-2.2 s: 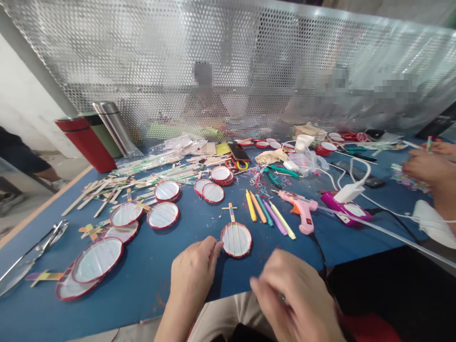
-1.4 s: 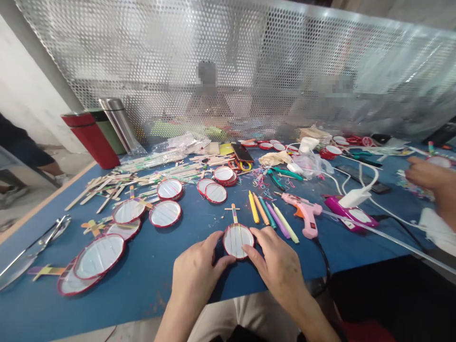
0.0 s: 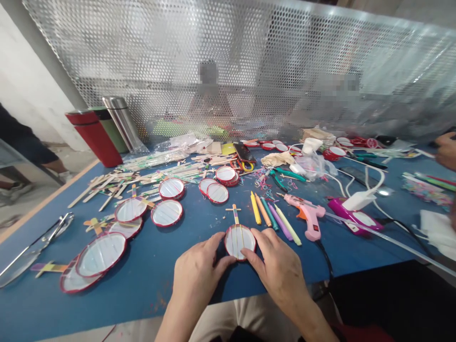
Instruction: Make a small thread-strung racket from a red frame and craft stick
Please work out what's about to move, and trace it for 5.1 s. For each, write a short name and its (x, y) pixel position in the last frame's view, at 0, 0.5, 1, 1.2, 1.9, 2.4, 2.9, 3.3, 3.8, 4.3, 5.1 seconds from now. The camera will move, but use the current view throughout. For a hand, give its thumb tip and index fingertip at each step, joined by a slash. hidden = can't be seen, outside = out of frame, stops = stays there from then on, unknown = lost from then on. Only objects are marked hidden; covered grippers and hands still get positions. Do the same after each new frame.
small red-rimmed racket with craft stick handle: (239, 241) (239, 242) (240, 241) (239, 241) (240, 241) (239, 240) (241, 240) (242, 239) (222, 213) (163, 208) (162, 213)
left hand: (225, 254)/(222, 236) (225, 254)/(222, 236) (224, 253)/(222, 236) (223, 253)/(222, 236) (223, 252)/(222, 234) (224, 250)/(223, 232) (222, 249)/(218, 226) (213, 241)/(204, 218) (223, 253)/(222, 254) (224, 256)/(223, 258) (225, 257)/(224, 258)
right hand: (245, 246)/(250, 234) (244, 245)/(250, 234) (245, 247)/(250, 233) (246, 248)/(250, 233) (235, 255)/(249, 226) (234, 254)/(245, 231) (235, 253)/(247, 223) (237, 251)/(245, 231) (214, 228)/(222, 200) (160, 229)/(164, 196) (174, 219)/(170, 190)

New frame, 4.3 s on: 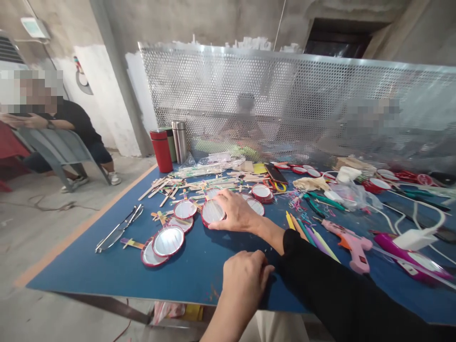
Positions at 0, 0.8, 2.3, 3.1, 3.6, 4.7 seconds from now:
left hand: (267, 266)/(264, 268) (267, 267)/(264, 269) (259, 258)/(258, 268) (286, 288)/(280, 284) (280, 280)/(277, 283) (281, 285)/(277, 286)
right hand: (210, 229)/(213, 202) (221, 223)/(219, 197) (269, 232)/(268, 238) (297, 268)/(299, 286) (304, 274)/(305, 276) (254, 189)/(254, 183)

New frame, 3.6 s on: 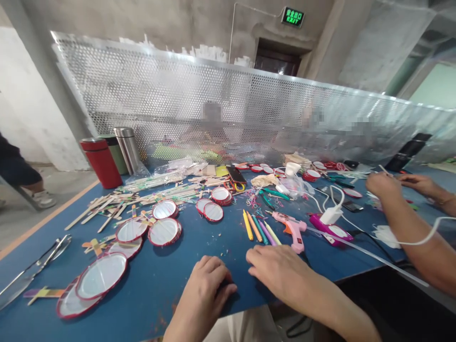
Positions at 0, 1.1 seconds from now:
right hand: (254, 270)/(254, 272) (213, 193)/(213, 188)

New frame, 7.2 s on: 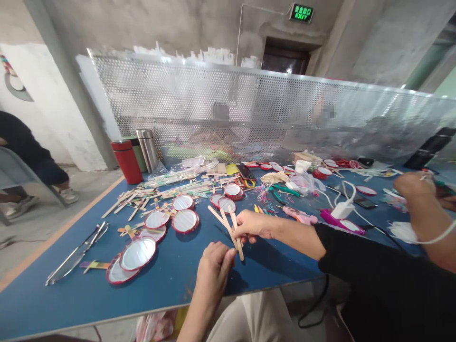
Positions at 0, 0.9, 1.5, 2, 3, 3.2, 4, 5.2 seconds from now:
wooden craft stick: hidden (226, 231) (227, 234) (245, 235) (246, 249) stops
purple marker: hidden (281, 222) (281, 222) (281, 222) (281, 222) (282, 224) (284, 236) (282, 235)
left hand: (233, 248)/(232, 268) (205, 239)/(209, 242) (236, 255)/(240, 268) (245, 246)/(244, 247) (243, 257)/(248, 256) (245, 256)/(247, 267) stops

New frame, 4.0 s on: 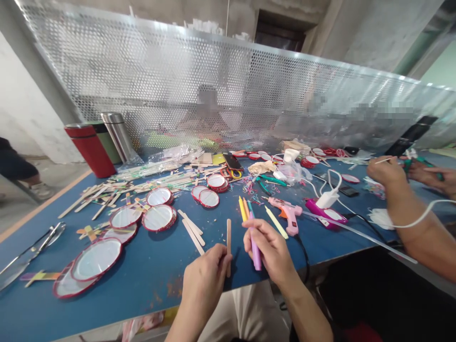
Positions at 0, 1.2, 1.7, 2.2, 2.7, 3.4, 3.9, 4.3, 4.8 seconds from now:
purple marker: (254, 243) (251, 243) (247, 239) stops
right hand: (253, 229)/(244, 226) (249, 238)/(240, 234) (247, 238)/(245, 236) (245, 240)/(243, 238) stops

